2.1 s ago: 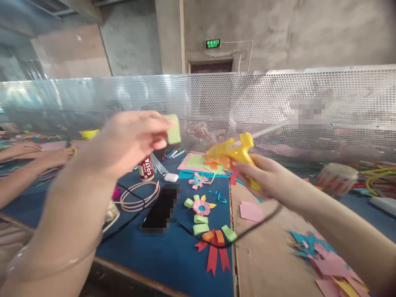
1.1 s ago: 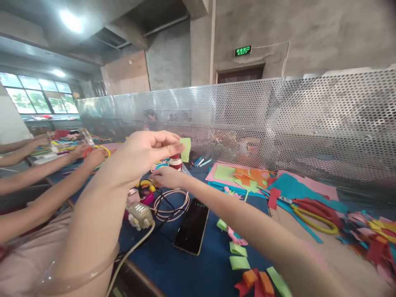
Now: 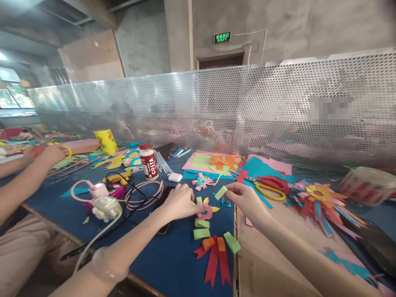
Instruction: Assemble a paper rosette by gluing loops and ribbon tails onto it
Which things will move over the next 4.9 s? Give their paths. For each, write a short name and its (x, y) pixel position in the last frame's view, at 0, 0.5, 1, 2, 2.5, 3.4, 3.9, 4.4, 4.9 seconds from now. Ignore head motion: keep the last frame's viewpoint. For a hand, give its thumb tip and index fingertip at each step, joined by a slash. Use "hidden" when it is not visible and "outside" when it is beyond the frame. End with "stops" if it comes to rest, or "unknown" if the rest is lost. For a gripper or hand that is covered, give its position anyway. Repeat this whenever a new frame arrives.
light green paper loop: (221, 192) (224, 191) (227, 184) (224, 188) (224, 189) (223, 190) (223, 191) (223, 189) (227, 193)
pink paper rosette with yellow and green petals: (205, 212) (202, 209) (205, 199) (209, 200) (209, 200) (210, 201) (210, 202) (210, 201) (215, 200)
left hand: (206, 208)/(193, 204) (204, 205)/(198, 200) (206, 194)/(200, 180) (210, 194)/(203, 179) (209, 193)/(203, 179) (210, 195)/(204, 181) (210, 195)/(205, 181) (212, 194)/(204, 180) (210, 198)/(205, 187)
right hand: (224, 192)/(221, 193) (227, 190)/(224, 191) (231, 183)/(229, 185) (226, 187)/(224, 188) (226, 187)/(223, 189) (224, 187)/(222, 190) (224, 189)/(221, 188) (230, 189)/(221, 185) (216, 208)/(218, 190)

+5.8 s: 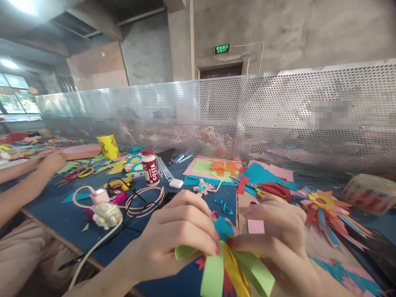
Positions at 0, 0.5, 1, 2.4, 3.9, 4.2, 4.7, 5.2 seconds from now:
light green paper loop: (255, 272) (249, 248) (233, 193) (239, 183) (239, 184) (240, 184) (242, 198) (247, 215)
pink paper rosette with yellow and green petals: (223, 229) (220, 222) (217, 215) (222, 199) (225, 195) (226, 195) (228, 200) (231, 209)
left hand: (210, 251)/(224, 255) (209, 234)/(217, 237) (217, 205)/(208, 198) (224, 189)/(214, 181) (226, 188)/(218, 177) (226, 190)/(219, 176) (228, 198)/(228, 193) (231, 208)/(231, 206)
right hand: (249, 242)/(232, 248) (237, 233)/(229, 229) (224, 208)/(225, 206) (232, 194)/(226, 192) (231, 186)/(227, 185) (233, 186)/(227, 186) (237, 183)/(237, 172) (237, 188)/(235, 190)

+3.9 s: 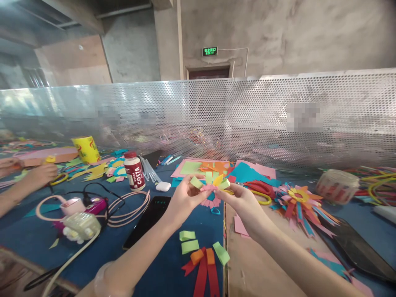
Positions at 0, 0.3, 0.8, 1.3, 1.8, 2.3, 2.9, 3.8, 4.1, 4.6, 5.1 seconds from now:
light green paper loop: (224, 185) (225, 185) (228, 199) (232, 216) (232, 218) (234, 215) (221, 186) (225, 190) (225, 191) (225, 193) (220, 192)
pink paper rosette with yellow and green petals: (211, 196) (212, 197) (214, 202) (217, 211) (217, 214) (217, 212) (207, 193) (212, 197) (212, 199) (211, 201) (208, 200)
left hand: (211, 190)/(204, 179) (212, 191)/(206, 178) (214, 200)/(214, 194) (218, 209)/(218, 207) (219, 212)/(217, 210) (219, 208)/(214, 210) (207, 190)/(205, 190) (204, 188)/(204, 191) (204, 191)/(204, 193) (204, 192)/(203, 195) (208, 193)/(208, 192)
right hand: (216, 188)/(213, 187) (218, 187)/(213, 188) (223, 185)/(223, 173) (222, 189)/(220, 191) (217, 195)/(211, 193) (220, 190)/(214, 182) (215, 190)/(211, 193) (215, 193)/(212, 192) (215, 194)/(215, 198) (215, 196)/(212, 194) (213, 197)/(211, 197)

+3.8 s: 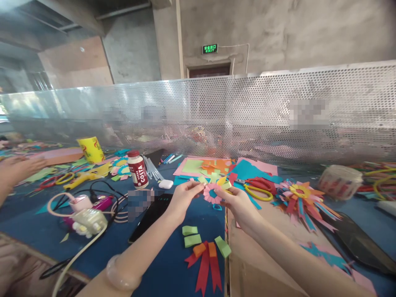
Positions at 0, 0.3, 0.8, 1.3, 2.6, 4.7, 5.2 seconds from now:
pink paper rosette with yellow and green petals: (213, 193) (213, 195) (212, 197) (209, 196) (209, 194) (209, 184) (210, 186)
right hand: (216, 189)/(213, 189) (216, 191)/(216, 194) (216, 192)/(213, 190) (213, 193)/(212, 193) (221, 185)/(221, 184) unknown

